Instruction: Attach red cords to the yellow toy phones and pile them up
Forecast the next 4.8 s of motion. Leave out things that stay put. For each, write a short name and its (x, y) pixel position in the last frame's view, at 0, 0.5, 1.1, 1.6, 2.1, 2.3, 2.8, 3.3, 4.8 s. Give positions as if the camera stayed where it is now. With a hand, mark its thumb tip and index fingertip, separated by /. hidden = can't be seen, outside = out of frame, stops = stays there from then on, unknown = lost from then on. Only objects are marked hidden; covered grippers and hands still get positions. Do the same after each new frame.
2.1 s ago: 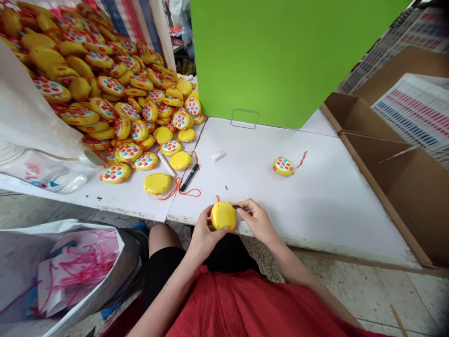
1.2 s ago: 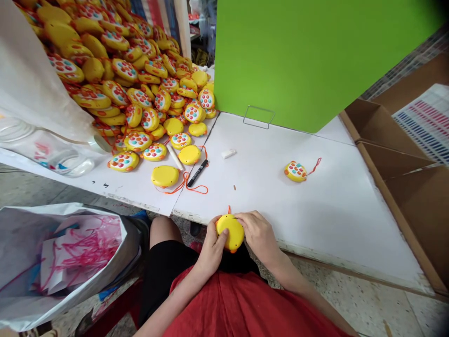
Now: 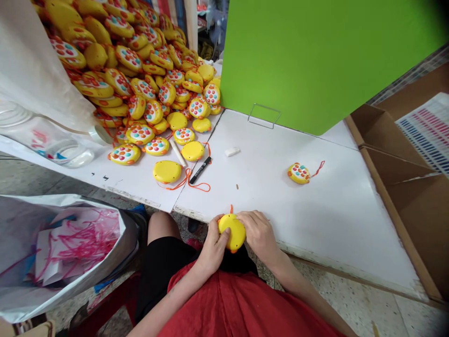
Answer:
left hand: (228, 228)/(225, 217) (228, 228)/(226, 217) (229, 228)/(225, 217) (228, 228)/(225, 217) (228, 229)/(225, 217) (228, 229)/(226, 217) (227, 229)/(225, 217) (228, 229)/(225, 217) (239, 250)/(230, 224)
right hand: (243, 221)/(235, 220) (244, 221)/(235, 220) (244, 221)/(236, 219) (245, 221)/(238, 220) (246, 219)/(238, 220) (246, 219)/(237, 219) (247, 219)/(240, 221) (246, 220)/(239, 222) (264, 243)/(260, 242)

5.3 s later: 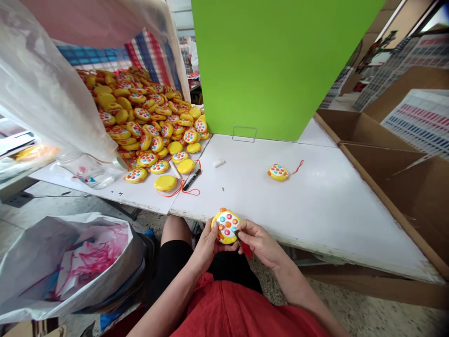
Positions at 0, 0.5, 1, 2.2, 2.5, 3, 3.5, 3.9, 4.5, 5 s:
yellow toy phone: (227, 227) (269, 185) stops
yellow toy phone: (166, 183) (164, 184) (204, 210) (216, 218) (217, 219) (216, 218) (216, 218) (216, 219) (208, 219) (204, 216)
red-handled knife: (245, 246) (253, 215) (212, 211) (214, 208) (213, 209) (213, 210) (212, 209) (213, 210) (221, 209) (216, 214)
left hand: (220, 222)/(226, 219) (168, 187)/(150, 182) (194, 202)/(195, 197) (215, 220)/(212, 206) (215, 221)/(212, 206) (215, 222)/(212, 207) (215, 221)/(212, 206) (215, 222)/(212, 206) (191, 208)/(202, 207) (198, 211)/(199, 204)
right hand: (238, 236)/(238, 235) (249, 205)/(251, 205) (214, 206)/(217, 208) (217, 210)/(211, 207) (219, 212)/(209, 209) (218, 211)/(209, 210) (219, 212)/(210, 209) (218, 212)/(208, 211) (223, 208)/(222, 208) (217, 214)/(216, 216)

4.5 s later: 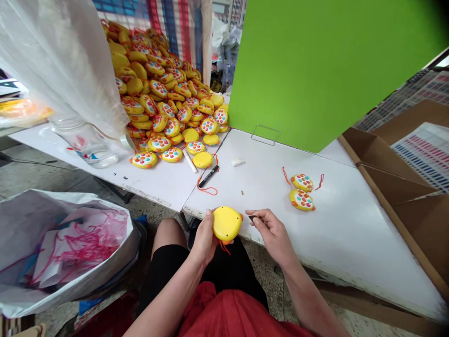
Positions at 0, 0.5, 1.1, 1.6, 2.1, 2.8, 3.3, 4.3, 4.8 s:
yellow toy phone: (227, 224) (227, 220) (232, 222) (230, 224) (241, 232) (234, 233) (234, 233) (253, 201) (245, 204)
red-handled knife: (253, 218) (247, 224) (255, 204) (252, 207) (257, 206) stops
left hand: (213, 209)/(221, 209) (226, 217)/(222, 206) (223, 227)/(232, 229) (220, 225)/(228, 227) (224, 226)/(223, 217) (237, 239)/(227, 213) (242, 246)/(227, 212) (253, 205)/(246, 178) (244, 198)/(241, 184)
right hand: (255, 218)/(251, 216) (248, 224)/(245, 224) (255, 206)/(252, 200) (256, 204)/(251, 198) (250, 229)/(249, 220) (243, 231)/(238, 217) (247, 226)/(238, 216) (269, 193)/(262, 186) (254, 199)/(250, 187)

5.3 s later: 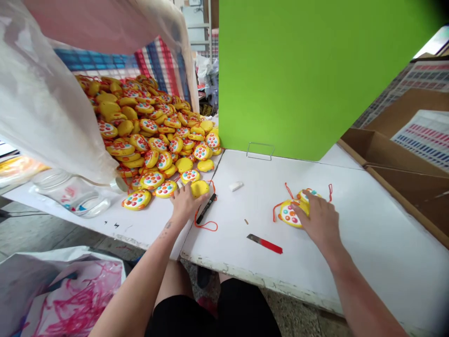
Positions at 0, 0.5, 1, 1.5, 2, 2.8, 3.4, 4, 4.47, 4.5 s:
yellow toy phone: (293, 213) (286, 199) stops
yellow toy phone: (200, 189) (217, 206) (228, 245) (231, 249) (232, 249) (230, 249) (229, 246) (230, 249) (229, 245) (229, 245)
white eraser: (236, 185) (239, 201) (243, 223) (236, 251) (230, 260) (236, 262) (235, 235) (239, 250) (235, 233) (235, 234)
left hand: (207, 193)/(191, 183) (221, 217)/(209, 192) (240, 272)/(212, 232) (239, 266)/(221, 235) (232, 263)/(221, 235) (236, 263)/(219, 236) (240, 263)/(219, 233) stops
right hand: (294, 203)/(301, 193) (228, 187)/(233, 184) (246, 231)/(246, 222) (241, 258)/(232, 250) (233, 257)/(224, 257) (242, 263)/(233, 261) (243, 245)/(237, 247) (243, 246)/(238, 249) (243, 242)/(238, 245) (243, 242)/(238, 244)

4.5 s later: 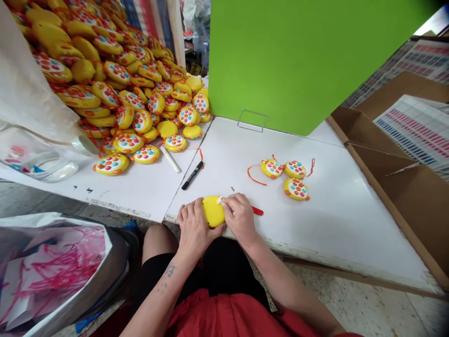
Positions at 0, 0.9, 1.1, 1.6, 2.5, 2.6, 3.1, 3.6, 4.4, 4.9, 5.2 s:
yellow toy phone: (213, 211) (214, 211) (215, 213) (211, 214) (208, 219) (207, 218) (213, 218) (215, 216) (216, 215) (204, 202) (186, 192)
white eraser: (220, 200) (224, 202) (237, 188) (215, 199) (200, 207) (199, 205) (207, 214) (236, 206) (216, 223) (236, 209) (247, 210)
left hand: (224, 223)/(203, 200) (223, 223)/(203, 200) (223, 224)/(203, 199) (219, 225)/(201, 202) (215, 228)/(202, 204) (215, 228)/(202, 204) (219, 229)/(204, 205) (226, 232)/(204, 204) (225, 229)/(207, 203) (210, 224)/(221, 217) (186, 218)/(183, 207)
right hand: (227, 207)/(222, 210) (227, 205)/(223, 209) (236, 187)/(233, 187) (219, 201)/(214, 202) (206, 208)/(200, 209) (207, 206)/(202, 208) (215, 213)/(207, 213) (244, 207)/(240, 201) (227, 216)/(221, 213) (238, 206)/(233, 202) (268, 203)/(267, 197)

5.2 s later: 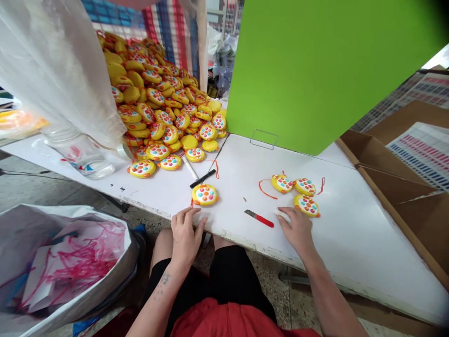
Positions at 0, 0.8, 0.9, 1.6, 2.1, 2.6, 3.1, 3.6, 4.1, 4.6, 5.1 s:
yellow toy phone: (205, 195) (219, 212) (221, 215) (275, 176) (263, 169) stops
yellow toy phone: (142, 168) (142, 168) (142, 168) (142, 168) (197, 191) (210, 205) (210, 204) (210, 204) (210, 206) (219, 215) (224, 222)
white eraser: (260, 214) (282, 218) stops
left hand: (204, 218)/(201, 208) (218, 220)/(202, 199) (220, 224)/(204, 198) (162, 177)/(143, 164) (200, 201)/(195, 193) (210, 207)/(201, 186) (214, 211)/(202, 186) (197, 198)/(201, 187) (211, 206)/(203, 187) (218, 213)/(213, 202) (233, 231)/(218, 206)
right hand: (279, 212)/(278, 207) (230, 215)/(231, 198) (233, 216)/(233, 199) (266, 193)/(271, 177) (212, 201)/(212, 185) (221, 196)/(215, 191) (219, 199)/(214, 189) (213, 208)/(214, 188) (218, 205)/(214, 189) (256, 218)/(253, 215) (251, 220)/(249, 218)

